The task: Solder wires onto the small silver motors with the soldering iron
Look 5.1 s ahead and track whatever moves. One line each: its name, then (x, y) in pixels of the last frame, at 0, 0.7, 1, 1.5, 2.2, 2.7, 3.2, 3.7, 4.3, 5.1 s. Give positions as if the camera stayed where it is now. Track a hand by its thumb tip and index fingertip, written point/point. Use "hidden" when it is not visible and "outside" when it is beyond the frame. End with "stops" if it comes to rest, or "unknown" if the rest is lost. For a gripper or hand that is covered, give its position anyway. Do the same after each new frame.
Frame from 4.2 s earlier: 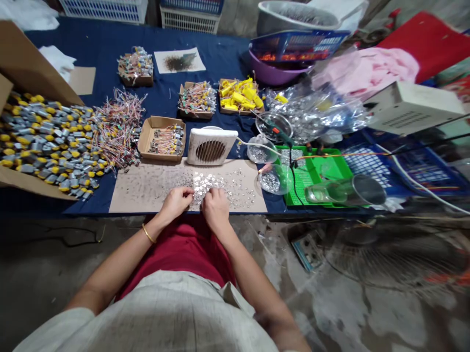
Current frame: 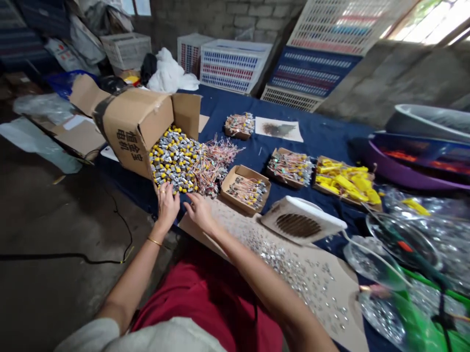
handful of small silver motors with yellow caps: hidden (172, 179) (172, 179) (168, 183) (230, 226) (227, 227) (229, 229) (221, 217) (217, 217) hidden
small silver motor with yellow cap: hidden hidden hidden hidden hidden hidden hidden hidden (251, 231) (233, 221)
left hand: (177, 193)/(174, 184) (175, 184)/(169, 175) (172, 181)/(170, 175) (163, 181)/(166, 175) (229, 214)/(232, 212) (223, 215)/(227, 211) (239, 223)/(236, 223) (250, 229)/(249, 227) (255, 227)/(253, 228) (230, 223)/(230, 222)
right hand: (187, 200)/(186, 193) (178, 175)/(176, 170) (178, 171)/(172, 170) (166, 171)/(162, 180) (239, 218)/(235, 214) (251, 233)/(247, 230) (255, 235)/(253, 238) (257, 246)/(251, 242) (254, 245)/(250, 245) (236, 231)/(231, 229)

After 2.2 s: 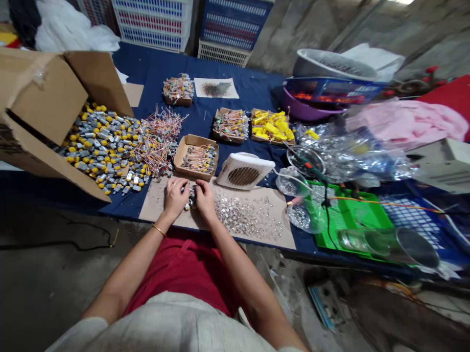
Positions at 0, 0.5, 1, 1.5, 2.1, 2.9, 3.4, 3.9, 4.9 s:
handful of small silver motors with yellow caps: (191, 196) (189, 198) (192, 198) (182, 190) (179, 192) hidden hidden hidden hidden
small silver motor with yellow cap: hidden hidden hidden hidden (210, 192) (193, 190) (212, 190) stops
left hand: (187, 185)/(190, 181) (182, 188)/(186, 183) (199, 190)/(197, 190) (209, 191)/(208, 189) (213, 187)/(212, 189) (191, 192)/(192, 191) (194, 196)/(195, 193) (209, 210)/(211, 209) (199, 219)/(199, 217)
right hand: (198, 185)/(194, 182) (211, 194)/(208, 193) (214, 194)/(214, 197) (217, 203)/(212, 201) (215, 203)/(212, 204) (198, 197)/(193, 197) (208, 206)/(203, 204) (216, 206)/(210, 206) (213, 223)/(207, 215)

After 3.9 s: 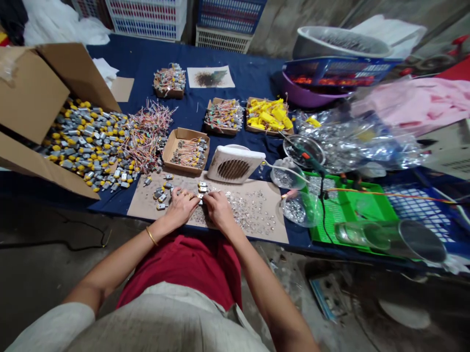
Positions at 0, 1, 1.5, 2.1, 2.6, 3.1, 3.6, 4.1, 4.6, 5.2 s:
small silver motor with yellow cap: hidden (189, 214) (197, 206) (190, 204) (184, 201) (184, 201) hidden hidden hidden hidden
left hand: (198, 204)/(201, 202) (187, 213)/(189, 210) (197, 214)/(199, 210) (172, 206)/(172, 204) (171, 189)/(170, 187) (180, 196)/(185, 194) (187, 198)/(186, 190) (166, 186)/(167, 185) (171, 213)/(176, 211) (179, 217)/(182, 214)
right hand: (206, 199)/(201, 199) (203, 217)/(197, 209) (202, 208)/(200, 208) (179, 195)/(182, 192) (186, 185)/(184, 187) (187, 185)/(187, 185) (189, 185)/(190, 188) (171, 177)/(169, 175) (184, 206)/(186, 207) (184, 205)/(186, 205)

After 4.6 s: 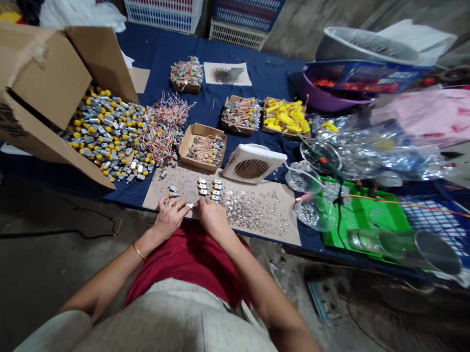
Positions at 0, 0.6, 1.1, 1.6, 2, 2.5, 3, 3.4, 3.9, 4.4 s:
small silver motor with yellow cap: (191, 205) (196, 205) (200, 203) (203, 198) (203, 198) (205, 192) stops
small silver motor with yellow cap: hidden hidden hidden hidden hidden hidden (176, 191) (181, 192) (196, 209) hidden
left hand: (187, 210)/(192, 207) (195, 214)/(197, 211) (199, 205)/(199, 200) (202, 202)/(203, 196) (203, 202)/(204, 194) (169, 195)/(168, 190) (175, 194)/(174, 192) (183, 194)/(180, 190) (195, 208)/(196, 206) (163, 177)/(162, 174)
right hand: (200, 204)/(201, 205) (199, 202)/(201, 202) (206, 183)/(202, 183) (209, 180)/(205, 181) (208, 188)/(210, 191) (179, 188)/(180, 189) (191, 179)/(194, 182) (206, 199)/(207, 202) (210, 203)/(210, 203) (184, 188)/(183, 189)

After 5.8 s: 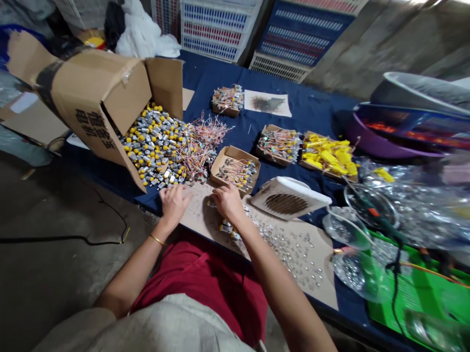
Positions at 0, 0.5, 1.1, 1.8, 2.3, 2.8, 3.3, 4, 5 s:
small silver motor with yellow cap: hidden (166, 177) (166, 188) (204, 216) (203, 214) (209, 207) (210, 208) (214, 207) (214, 207)
small silver motor with yellow cap: hidden hidden hidden hidden hidden hidden hidden (159, 187) (203, 214)
left hand: (192, 190)/(186, 187) (167, 184)/(167, 180) (170, 192)/(169, 186) (201, 219)/(204, 214) (205, 219)/(202, 215) (208, 211)/(203, 212) (211, 212)/(213, 201) (159, 190)/(160, 186) (201, 219)/(199, 213)
right hand: (209, 193)/(211, 197) (174, 180)/(173, 181) (183, 192)/(180, 187) (210, 211)/(208, 213) (208, 210)/(207, 213) (212, 204)/(214, 208) (219, 195)/(216, 197) (165, 183)/(165, 181) (212, 215)/(212, 212)

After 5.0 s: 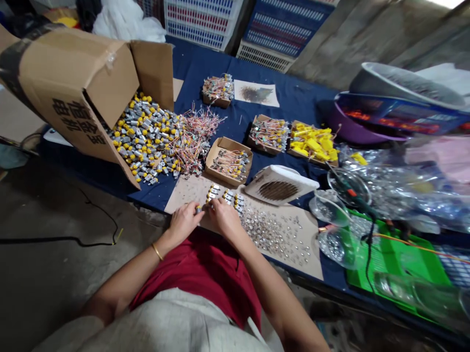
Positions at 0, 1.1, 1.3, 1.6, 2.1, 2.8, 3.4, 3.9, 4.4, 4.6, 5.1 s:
small silver motor with yellow cap: (201, 207) (203, 201) (210, 208) (211, 207) hidden hidden hidden hidden hidden hidden hidden
small silver motor with yellow cap: hidden hidden hidden hidden hidden (162, 187) (187, 196) (197, 191) stops
small silver motor with yellow cap: hidden hidden hidden hidden hidden (177, 170) (195, 193) (199, 186) stops
small silver motor with yellow cap: hidden hidden hidden hidden hidden hidden hidden hidden (159, 164) (159, 173) (187, 204)
left hand: (199, 213)/(197, 207) (200, 213)/(203, 211) (206, 215)/(210, 213) (206, 213)/(208, 213) (173, 183)/(173, 183) (165, 187)/(164, 184) (188, 200)/(186, 197) (197, 196)/(196, 198) (159, 168)/(159, 163) (160, 178)/(159, 170) (186, 200)/(185, 199)
right hand: (210, 208)/(209, 205) (207, 192)/(206, 194) (216, 202)/(214, 205) (212, 216)/(211, 216) (205, 206)/(207, 208) (179, 179)/(177, 176) (199, 194)/(194, 193) (203, 190)/(200, 190) (165, 170)/(164, 170) (168, 174)/(167, 171) (195, 202)/(196, 202)

